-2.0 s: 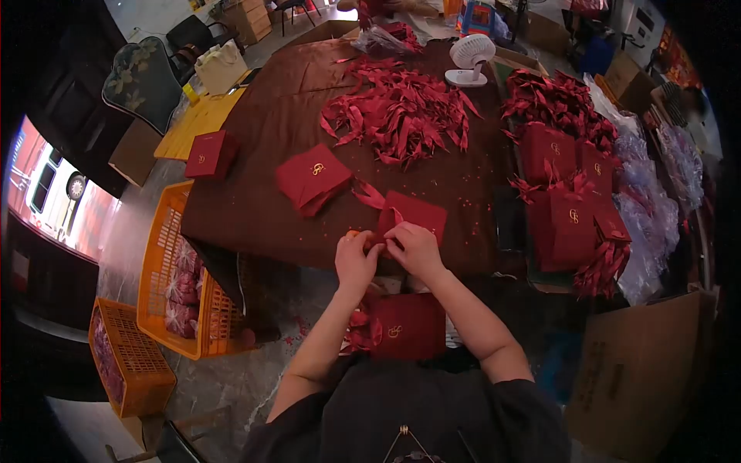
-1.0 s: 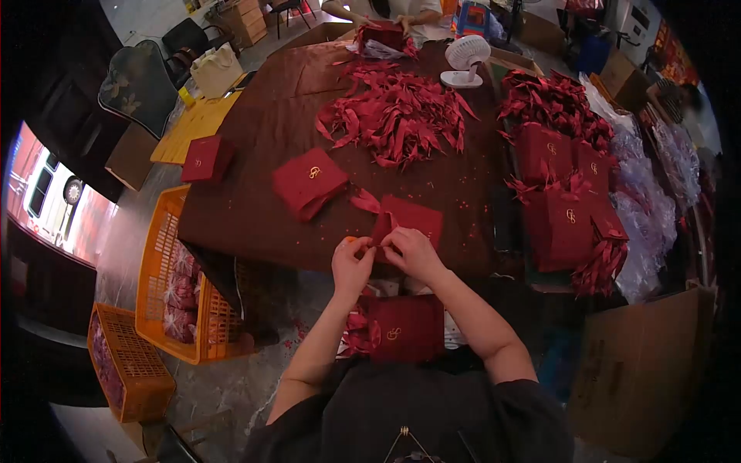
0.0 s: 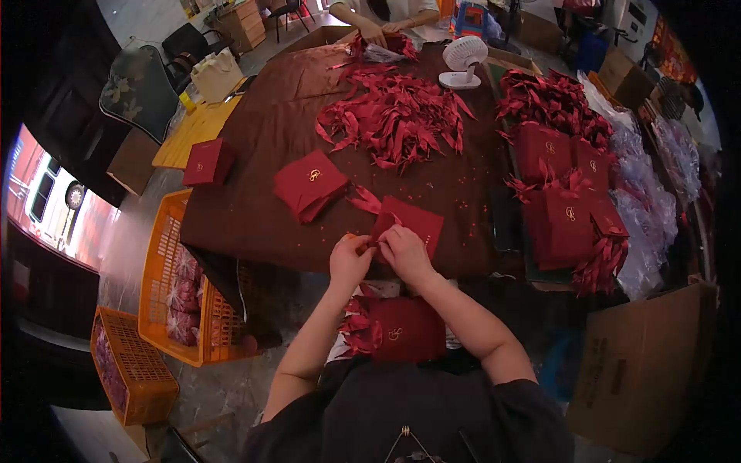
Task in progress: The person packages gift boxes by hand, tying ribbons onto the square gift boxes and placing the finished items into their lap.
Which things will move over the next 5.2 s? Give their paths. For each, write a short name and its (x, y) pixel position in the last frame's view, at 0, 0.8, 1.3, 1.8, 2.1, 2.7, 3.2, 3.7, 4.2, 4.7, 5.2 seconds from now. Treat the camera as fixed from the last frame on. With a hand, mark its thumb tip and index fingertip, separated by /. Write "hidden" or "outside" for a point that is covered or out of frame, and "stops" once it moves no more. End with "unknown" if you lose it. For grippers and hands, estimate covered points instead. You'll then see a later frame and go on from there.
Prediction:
red gift box with gold logo: (409, 229) (399, 220) (406, 223) (411, 326) stops
red gift box with gold logo: (310, 181) (310, 181) (310, 181) (310, 181) (310, 181) (314, 182) (366, 224) (366, 233) (371, 222) (387, 242) (396, 248)
red satin ribbon: (390, 222) (368, 219) (351, 239) (362, 308) (361, 306) hidden hidden hidden hidden hidden hidden
red satin ribbon: hidden hidden hidden hidden hidden (391, 180) (431, 209) (462, 226) (443, 274) hidden hidden
left hand: (373, 249)/(369, 239) (373, 245)/(370, 238) (315, 244)/(305, 234) (384, 352)/(398, 334) (386, 358)/(397, 342) (319, 215)/(315, 198) (373, 256)/(370, 239) (380, 243)/(399, 216) (358, 200)/(347, 191) (369, 234)/(361, 222) (376, 240)/(367, 228)
right hand: (382, 245)/(385, 240) (385, 243)/(378, 230) (394, 258)/(403, 224) (406, 367)/(409, 337) (414, 232)/(414, 226) (403, 196)/(403, 192) (431, 220)/(437, 211) (425, 214)/(427, 210) (450, 302)/(454, 300) (385, 229)/(386, 222) (387, 231)/(389, 226)

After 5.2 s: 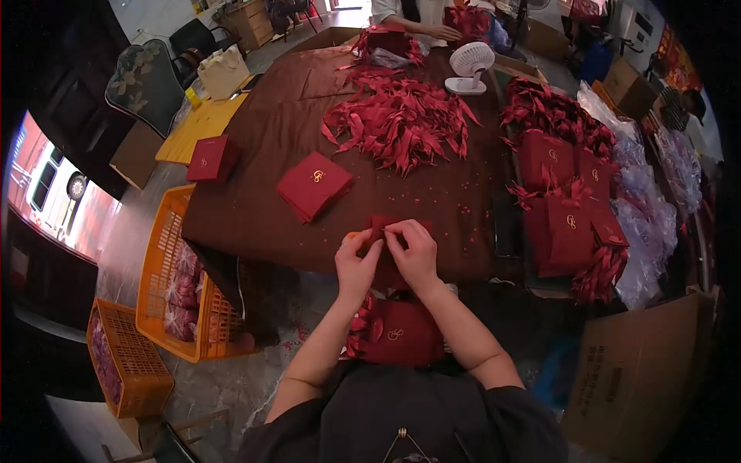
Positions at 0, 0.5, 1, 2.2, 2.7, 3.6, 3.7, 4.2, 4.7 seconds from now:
red gift box with gold logo: (398, 250) (405, 254) (404, 254) (402, 223) (407, 216) stops
red satin ribbon: hidden hidden hidden (399, 229) (403, 224) (387, 198) (387, 199) (380, 203) (374, 209)
left hand: (378, 242)/(370, 229) (381, 245)/(376, 230) (379, 250)/(373, 235) (337, 210)/(335, 202) (385, 235)/(369, 218) (378, 233)/(370, 219) (378, 234)/(370, 219) (380, 241)/(372, 225) (372, 241)/(373, 229)
right hand: (389, 233)/(392, 228) (390, 241)/(392, 237) (388, 246)/(390, 241) (397, 223)/(406, 197) (420, 280)/(403, 274) (389, 219)/(393, 217) (386, 223)/(391, 220) (383, 232)/(385, 228) (384, 236)/(385, 232)

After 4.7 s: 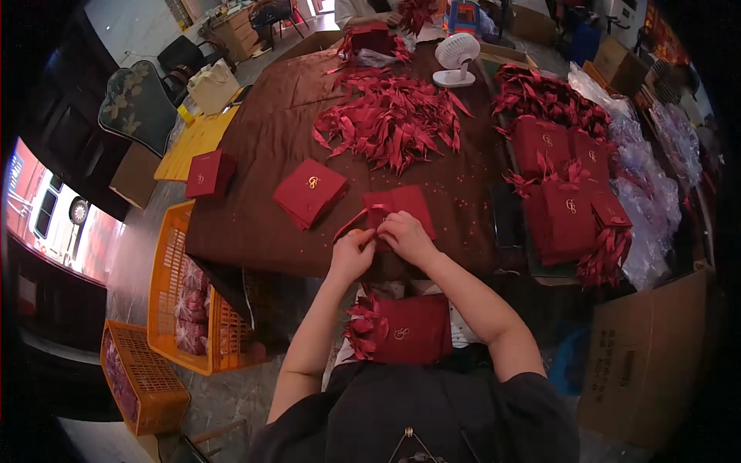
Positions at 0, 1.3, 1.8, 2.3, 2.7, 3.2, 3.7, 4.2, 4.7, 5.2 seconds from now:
red gift box with gold logo: (401, 216) (390, 219) (390, 219) (393, 244) (387, 230) (390, 231) (394, 236) (388, 239) (394, 240) (406, 245)
red satin ribbon: (370, 211) (353, 235) (343, 235) (337, 248) (335, 213) (316, 232) stops
red satin ribbon: hidden hidden hidden hidden hidden (405, 163) (449, 199) (441, 235) (443, 233) (449, 236)
left hand: (371, 242)/(371, 230) (336, 245)/(334, 245) (331, 232)/(326, 229) (322, 237)/(319, 234) (348, 241)/(348, 229) (376, 239)/(366, 233) (377, 238)/(359, 220) (372, 237)/(359, 220) (381, 237)/(369, 217) (387, 244)/(378, 225)
right hand: (382, 237)/(383, 232) (397, 230)/(398, 215) (398, 230)/(398, 220) (419, 272)/(405, 252) (408, 205)/(408, 197) (405, 177)/(402, 172) (474, 183)/(473, 168) (384, 225)/(384, 218) (386, 225)/(387, 220) (389, 230)/(387, 223)

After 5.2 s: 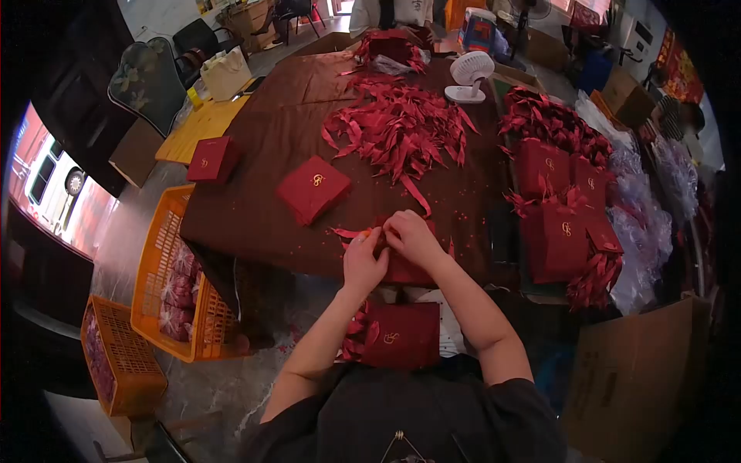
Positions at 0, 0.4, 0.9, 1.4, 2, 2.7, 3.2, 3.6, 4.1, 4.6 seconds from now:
red gift box with gold logo: (404, 251) (406, 248) (406, 248) (408, 243) (410, 244) (408, 239) (408, 240) (409, 239) (409, 235) (413, 234)
red satin ribbon: (447, 247) (441, 241) (377, 231) (413, 228) (410, 219) (385, 225) (386, 226) (383, 224) (381, 230) (355, 239)
left hand: (386, 248)/(379, 228) (377, 238)/(376, 229) (327, 224)/(321, 213) (384, 259)/(376, 241) (388, 254)/(370, 236) (381, 255)/(368, 243) (376, 256)/(370, 242) (379, 259)/(376, 242) (377, 249)/(376, 241) (325, 244)/(321, 243)
right hand: (389, 235)/(388, 228) (392, 236)/(395, 217) (396, 238)/(401, 218) (455, 244)/(462, 233) (456, 210)/(453, 199) (388, 245)/(386, 239) (382, 252)/(381, 246) (382, 248)/(381, 238) (393, 261)/(397, 233) (397, 263)/(404, 236)

